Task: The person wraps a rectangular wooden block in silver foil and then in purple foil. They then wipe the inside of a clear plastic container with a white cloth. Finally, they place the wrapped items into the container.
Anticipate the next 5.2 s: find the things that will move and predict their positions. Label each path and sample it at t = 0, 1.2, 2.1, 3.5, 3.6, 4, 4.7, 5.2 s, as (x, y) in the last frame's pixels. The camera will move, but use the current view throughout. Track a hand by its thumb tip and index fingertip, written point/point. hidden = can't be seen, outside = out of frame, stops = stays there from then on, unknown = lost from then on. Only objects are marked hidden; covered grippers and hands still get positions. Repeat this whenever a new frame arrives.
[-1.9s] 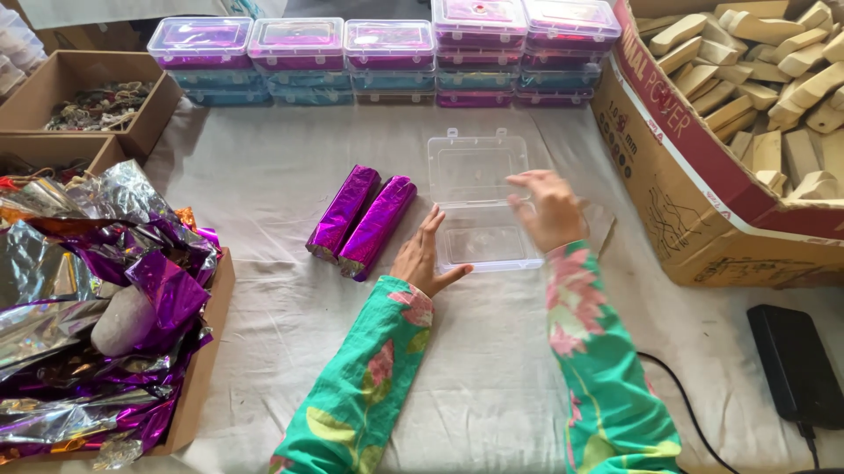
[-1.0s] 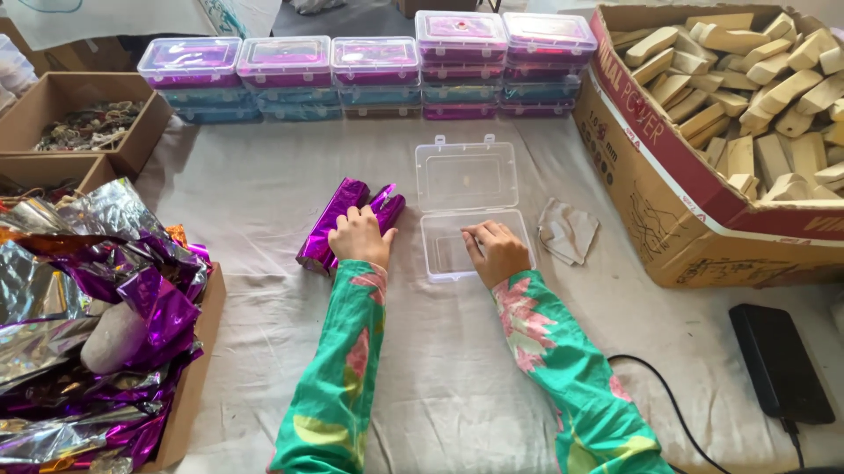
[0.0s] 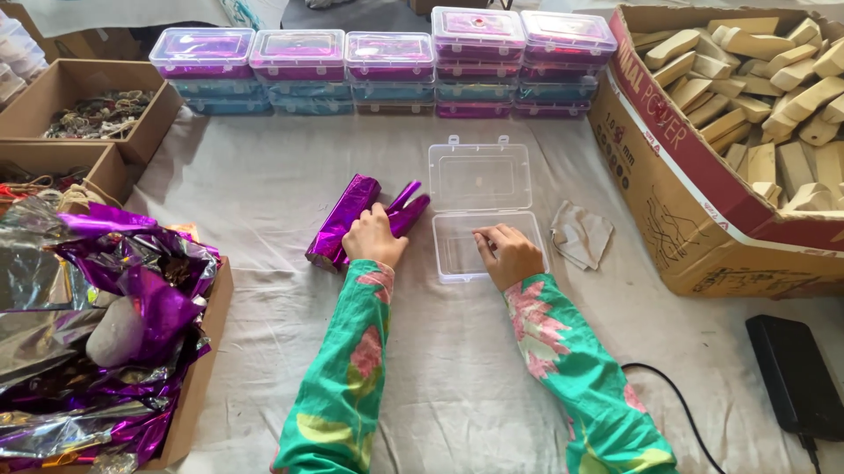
purple foil-wrapped block: (393, 228) (460, 203) (468, 205) (485, 248) (486, 251) stops
left hand: (402, 240)/(377, 215) (464, 206)/(447, 178) (467, 228)/(449, 182) (464, 243)/(448, 200) (464, 248)/(454, 207) (459, 244)/(455, 221) (462, 238)/(454, 218) (479, 281)/(468, 248)
right hand: (478, 237)/(476, 236) (480, 215)/(463, 212) (501, 205)/(482, 206) (504, 233)/(503, 236) (503, 235)/(503, 239) (503, 243)/(498, 236) (495, 246)/(485, 238) (504, 232)/(497, 220)

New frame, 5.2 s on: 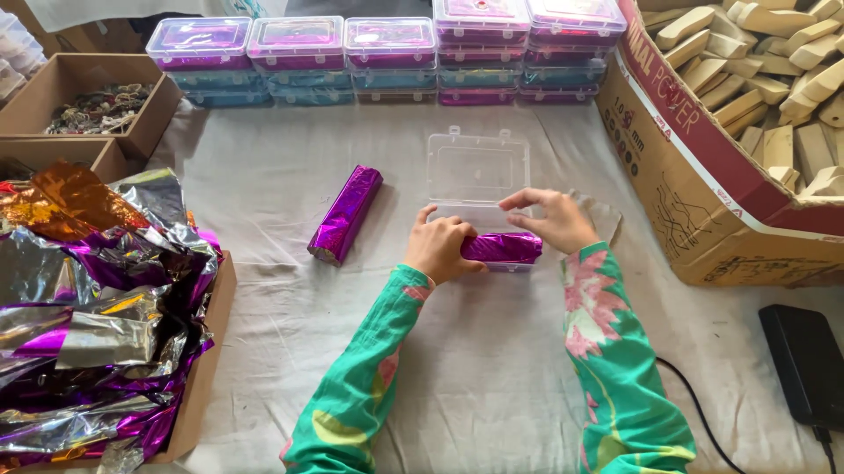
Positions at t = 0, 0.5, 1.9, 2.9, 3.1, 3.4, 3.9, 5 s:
purple foil-wrapped block: (491, 248) (481, 244) (470, 247) (469, 247) (470, 247) stops
purple foil-wrapped block: (344, 215) (344, 215) (344, 215) (347, 210) (348, 208) (351, 207) (440, 175) (487, 181)
left hand: (484, 271)/(474, 238) (480, 267)/(466, 235) (432, 249)/(435, 199) (384, 204)/(360, 172) (364, 212)/(321, 181) (366, 221)/(326, 182) (442, 189)/(405, 160) (467, 185)/(458, 156)
right hand: (510, 221)/(502, 209) (519, 241)/(511, 231) (489, 269)/(481, 234) (487, 269)/(479, 234) (487, 270)/(479, 234) (488, 270)/(480, 234) (474, 204)/(484, 160) (513, 180)/(509, 168)

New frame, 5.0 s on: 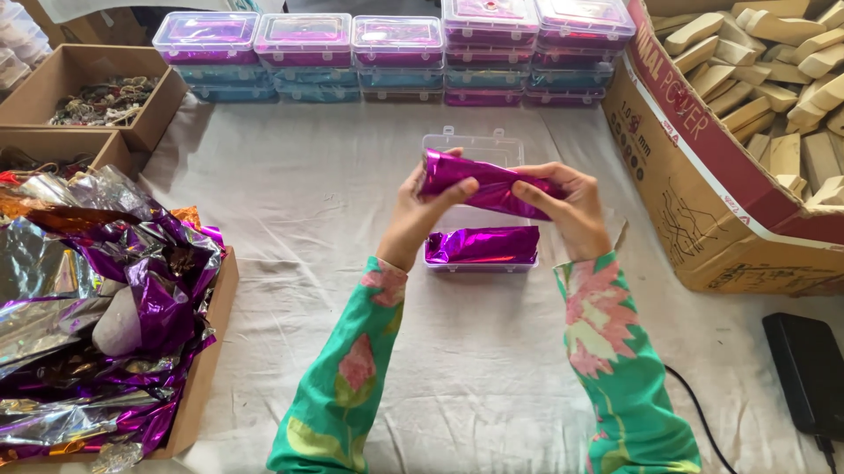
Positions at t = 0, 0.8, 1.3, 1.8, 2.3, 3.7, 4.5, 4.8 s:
purple foil-wrapped block: (493, 187) (482, 224) (479, 224) (479, 227) (477, 224) stops
left hand: (473, 190)/(464, 161) (456, 222)/(446, 206) (453, 222)/(440, 208) (450, 222)/(429, 214) (445, 219)/(429, 214) (440, 209)/(432, 210) (456, 239)/(451, 223) (456, 238)/(452, 223)
right hand: (519, 186)/(515, 174) (498, 223)/(501, 209) (492, 223)/(495, 209) (493, 221)/(500, 210) (503, 216)/(500, 204) (522, 207)/(523, 195) (517, 228)/(509, 213) (512, 219)/(518, 204)

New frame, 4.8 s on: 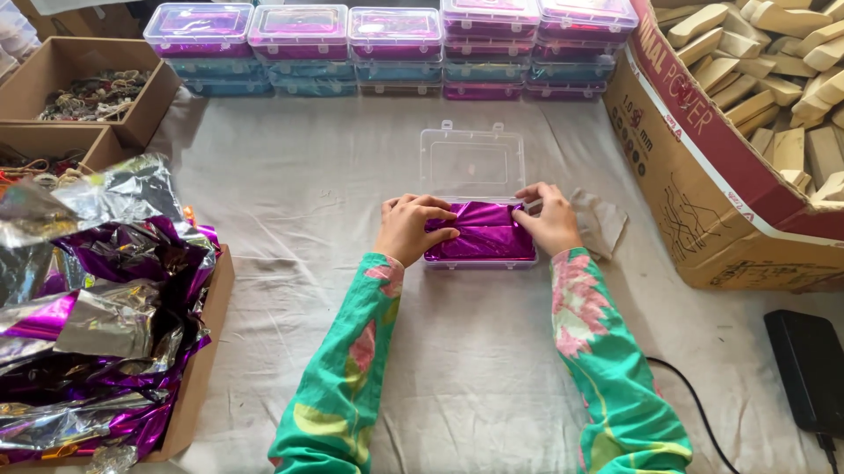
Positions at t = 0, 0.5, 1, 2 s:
right hand: (514, 213)/(520, 198) (529, 204)/(534, 184) (513, 216)/(543, 166) (518, 225)/(538, 171)

